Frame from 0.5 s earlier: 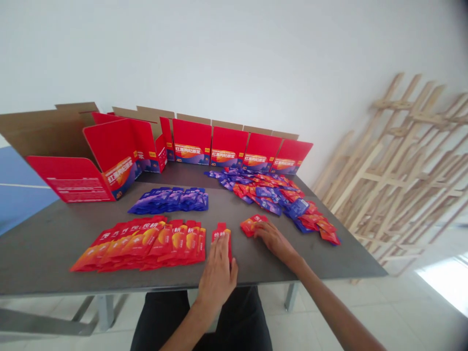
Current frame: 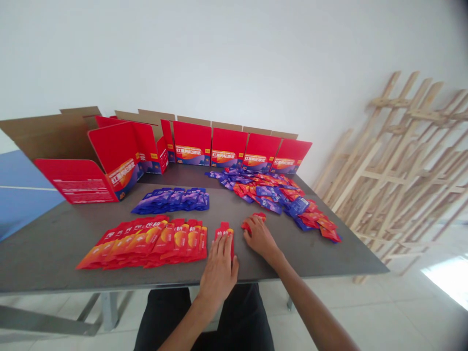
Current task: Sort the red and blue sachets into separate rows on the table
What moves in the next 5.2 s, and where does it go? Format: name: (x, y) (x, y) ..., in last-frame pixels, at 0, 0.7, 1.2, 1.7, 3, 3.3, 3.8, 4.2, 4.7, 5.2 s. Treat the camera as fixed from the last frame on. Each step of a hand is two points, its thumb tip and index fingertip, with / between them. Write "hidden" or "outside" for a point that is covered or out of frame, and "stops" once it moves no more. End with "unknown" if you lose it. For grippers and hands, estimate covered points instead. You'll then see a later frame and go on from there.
red sachet: (254, 222) (238, 244) (241, 243) (238, 242) stops
red sachet: hidden hidden hidden hidden (326, 226) (272, 243) (249, 240) stops
red sachet: hidden hidden hidden hidden hidden hidden hidden (323, 223) (326, 234) (293, 244)
left hand: (233, 255)/(232, 234) (229, 257)/(231, 231) (236, 256)/(232, 235) (232, 253)/(231, 232) (239, 258)/(238, 240) (239, 257)/(238, 240) (242, 262)/(248, 244) stops
right hand: (247, 230)/(243, 224) (243, 262)/(238, 241) (244, 260)/(237, 242) (240, 260)/(232, 241) (329, 224)/(331, 224) (287, 257)/(279, 246) (259, 263)/(252, 256) (324, 226)/(321, 219) (330, 230)/(325, 226) (308, 259)/(302, 254)

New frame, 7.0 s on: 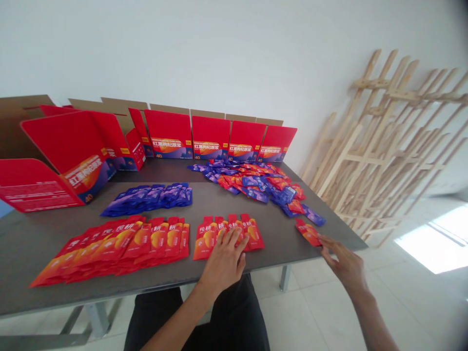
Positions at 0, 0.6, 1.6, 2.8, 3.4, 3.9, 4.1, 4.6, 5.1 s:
red sachet: (309, 233) (267, 233) (262, 230) stops
blue sachet: hidden hidden hidden (252, 191) (253, 180) (259, 187) (257, 187) (210, 196) (208, 193)
left hand: (244, 254)/(248, 238) (246, 255)/(250, 238) (257, 256)/(261, 238) (223, 262)/(236, 247) stops
right hand: (324, 247)/(318, 241) (275, 249)/(262, 246) (292, 230)/(287, 223) (243, 197)/(243, 182) (245, 183)/(247, 174) (260, 191)/(257, 183) (255, 191)/(252, 182) (206, 202)/(212, 192) (200, 196)/(210, 189)

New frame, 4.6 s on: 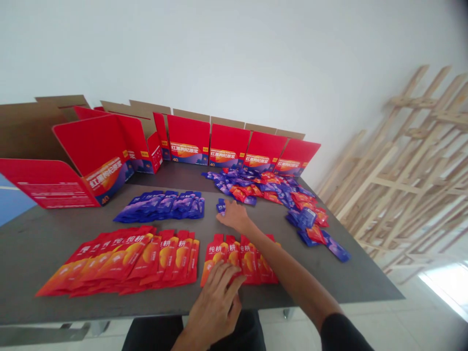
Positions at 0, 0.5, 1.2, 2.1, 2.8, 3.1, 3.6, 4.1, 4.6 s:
blue sachet: (249, 201) (249, 201) (250, 200) (244, 211) (240, 211) stops
left hand: (233, 291)/(248, 277) (233, 293)/(250, 277) (233, 292)/(248, 278) (229, 220)/(229, 205) (232, 221)/(234, 211) (232, 223)/(237, 208) stops
right hand: (219, 215)/(226, 204) (213, 207)/(223, 199) (248, 207)/(248, 198) (244, 221)/(246, 209) (240, 222)/(236, 210) (283, 209)/(286, 200) (311, 228)/(296, 213) (312, 215)/(304, 211) (264, 210)/(270, 217)

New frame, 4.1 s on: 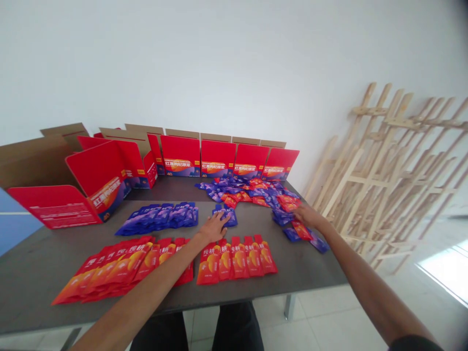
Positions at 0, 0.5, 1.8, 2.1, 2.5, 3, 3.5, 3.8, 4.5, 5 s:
blue sachet: hidden (252, 216) (240, 215) stops
blue sachet: hidden hidden (278, 214) (275, 217) (251, 214) stops
blue sachet: hidden hidden hidden hidden hidden (283, 220) (283, 220) (279, 220) (258, 215) (255, 216)
left hand: (225, 229)/(229, 218) (225, 230)/(229, 218) (223, 230)/(231, 217) (223, 230)/(231, 217) (223, 231)/(231, 218) (224, 230)/(231, 217) (223, 230)/(230, 217) (223, 230)/(230, 217) (224, 230)/(229, 217) (235, 228)/(240, 215)
right hand: (296, 215)/(290, 212) (254, 214)/(259, 220) (276, 214)/(277, 214) (273, 217)/(273, 219) (258, 224)/(250, 222) (255, 223)/(247, 220) (292, 210)/(293, 209) (275, 222)/(277, 216) (262, 222)/(252, 215) (254, 215)/(250, 209)

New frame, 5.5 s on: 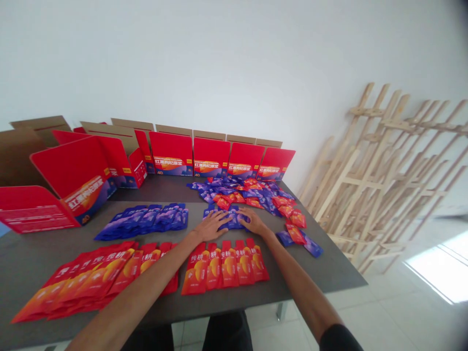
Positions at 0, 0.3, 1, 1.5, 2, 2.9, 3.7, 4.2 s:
red sachet: (295, 234) (295, 234) (295, 234) (296, 233) (297, 237) (208, 258) (210, 262) (211, 262)
left hand: (228, 229)/(233, 219) (227, 229)/(233, 219) (226, 233)/(236, 222) (215, 320)/(242, 316) (206, 298)/(224, 287) (189, 303)/(198, 301) (201, 298)/(209, 286) (207, 298)/(215, 273)
right hand: (240, 220)/(236, 213) (240, 217)/(237, 214) (260, 212)/(256, 209) (287, 231)/(297, 225) (290, 235)/(300, 231) (201, 272)/(215, 251) (294, 217)/(303, 213) (298, 219)/(307, 215)

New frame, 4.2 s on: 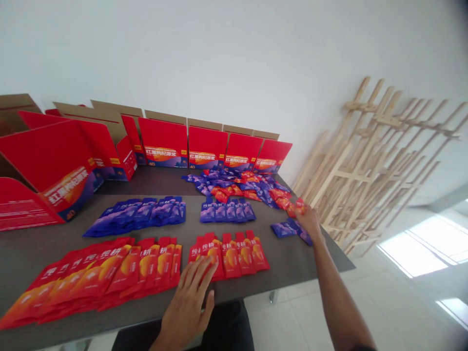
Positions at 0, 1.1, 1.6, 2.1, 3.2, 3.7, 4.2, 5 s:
red sachet: (298, 208) (229, 253) stops
red sachet: hidden (292, 210) (288, 206) hidden (243, 251) stops
red sachet: hidden hidden hidden (290, 208) (291, 205) (293, 212) (296, 221) (255, 247)
right hand: (294, 211)/(302, 207) (266, 222)/(270, 217) (286, 209)/(292, 207) unknown

